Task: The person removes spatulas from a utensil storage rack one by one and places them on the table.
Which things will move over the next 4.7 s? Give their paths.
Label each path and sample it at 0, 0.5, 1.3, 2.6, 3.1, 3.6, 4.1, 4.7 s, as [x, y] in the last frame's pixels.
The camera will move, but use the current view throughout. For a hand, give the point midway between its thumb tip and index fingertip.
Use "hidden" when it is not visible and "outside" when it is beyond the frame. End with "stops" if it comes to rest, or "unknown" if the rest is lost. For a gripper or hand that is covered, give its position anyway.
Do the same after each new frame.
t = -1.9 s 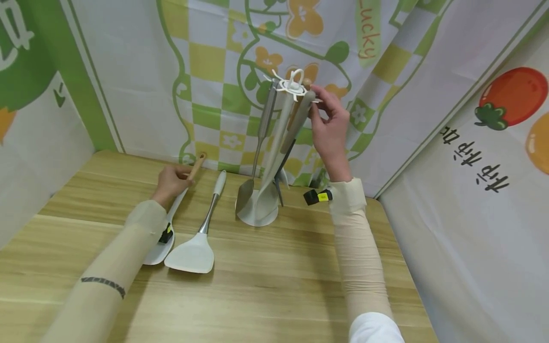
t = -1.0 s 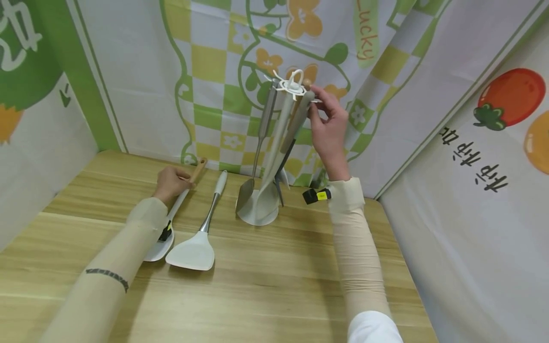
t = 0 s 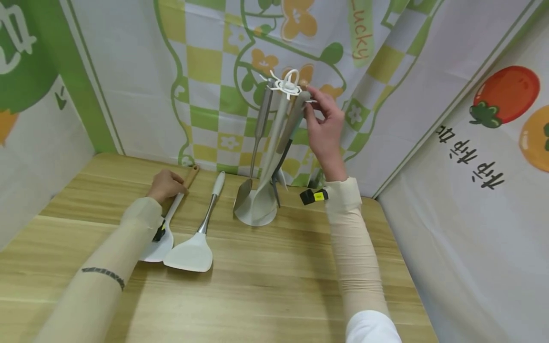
white spatula with wooden handle: [172, 209] [168, 215] [166, 217] hidden hidden [166, 219] stops
left hand: [180, 187] [177, 185] [183, 175] [225, 141] [236, 133] [245, 130] [251, 124] [251, 122]

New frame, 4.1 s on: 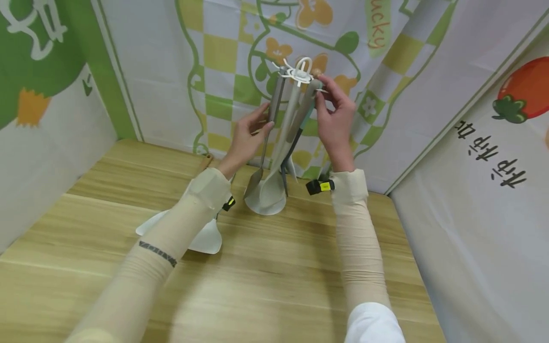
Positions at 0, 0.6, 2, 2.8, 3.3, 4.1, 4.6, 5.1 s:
stainless steel spatula: [268, 136] [264, 135] [257, 128] [246, 131] [241, 131] [229, 128] [223, 125] [212, 126]
left hand: [263, 114] [264, 113] [255, 103] [247, 105] [242, 106] [230, 101] [225, 98] [216, 97]

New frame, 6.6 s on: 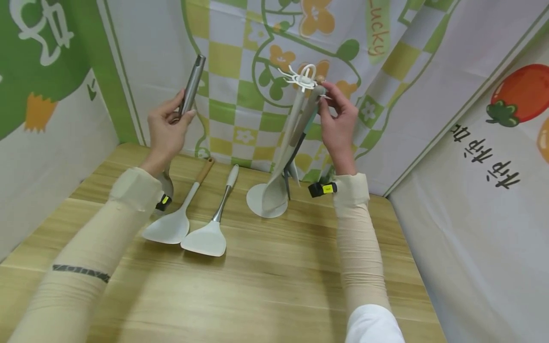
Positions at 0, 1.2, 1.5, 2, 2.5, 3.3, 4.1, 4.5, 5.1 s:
stainless steel spatula: [177, 133] [152, 140] [150, 144] [154, 155] [154, 166] [152, 179] [156, 187] stops
left hand: [185, 102] [163, 114] [161, 117] [168, 127] [169, 138] [165, 153] [167, 169] [165, 171] [164, 173]

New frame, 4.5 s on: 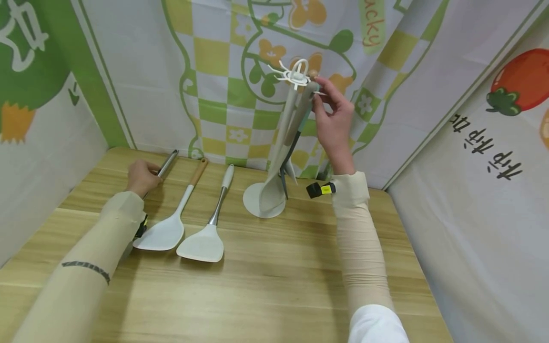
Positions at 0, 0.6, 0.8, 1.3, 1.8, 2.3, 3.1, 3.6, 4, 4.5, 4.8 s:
stainless steel spatula: [142, 198] [142, 199] [141, 200] [134, 207] stops
dark spatula with mint handle: [295, 140] [295, 140] [295, 140] [295, 140] [295, 140] [295, 140] [295, 140] [296, 137] [299, 137] [306, 137] [308, 143]
left hand: [156, 175] [156, 176] [156, 177] [156, 158] [191, 115] [251, 78] [274, 81] stops
right hand: [306, 89] [306, 89] [306, 90] [305, 89] [306, 88] [305, 89] [306, 93] [298, 107] [302, 102] [311, 105] [312, 111]

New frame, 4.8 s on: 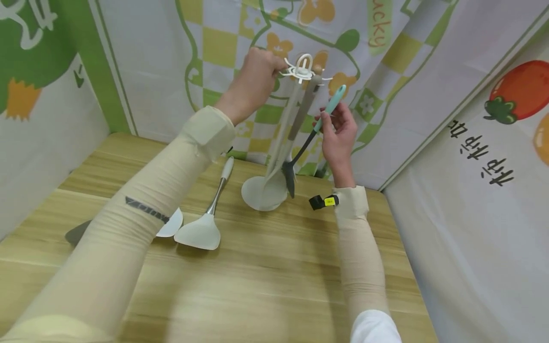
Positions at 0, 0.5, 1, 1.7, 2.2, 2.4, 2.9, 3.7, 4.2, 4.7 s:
dark spatula with mint handle: [310, 139] [308, 148] [314, 156] [318, 166] [316, 175] [317, 176] [315, 188] [314, 196] [312, 199] [311, 204]
right hand: [316, 107] [311, 118] [318, 126] [322, 133] [319, 140] [321, 143] [318, 149] [314, 158] [312, 162] [308, 167]

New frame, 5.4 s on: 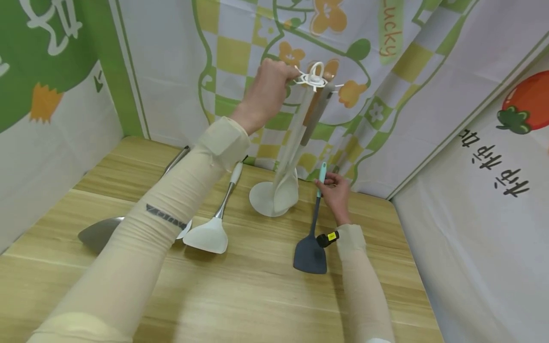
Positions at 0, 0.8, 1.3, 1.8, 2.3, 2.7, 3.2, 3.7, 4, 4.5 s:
dark spatula with mint handle: [316, 214] [313, 218] [312, 219] [311, 222] stops
right hand: [311, 178] [308, 184] [305, 186] [305, 189] [302, 193] stops

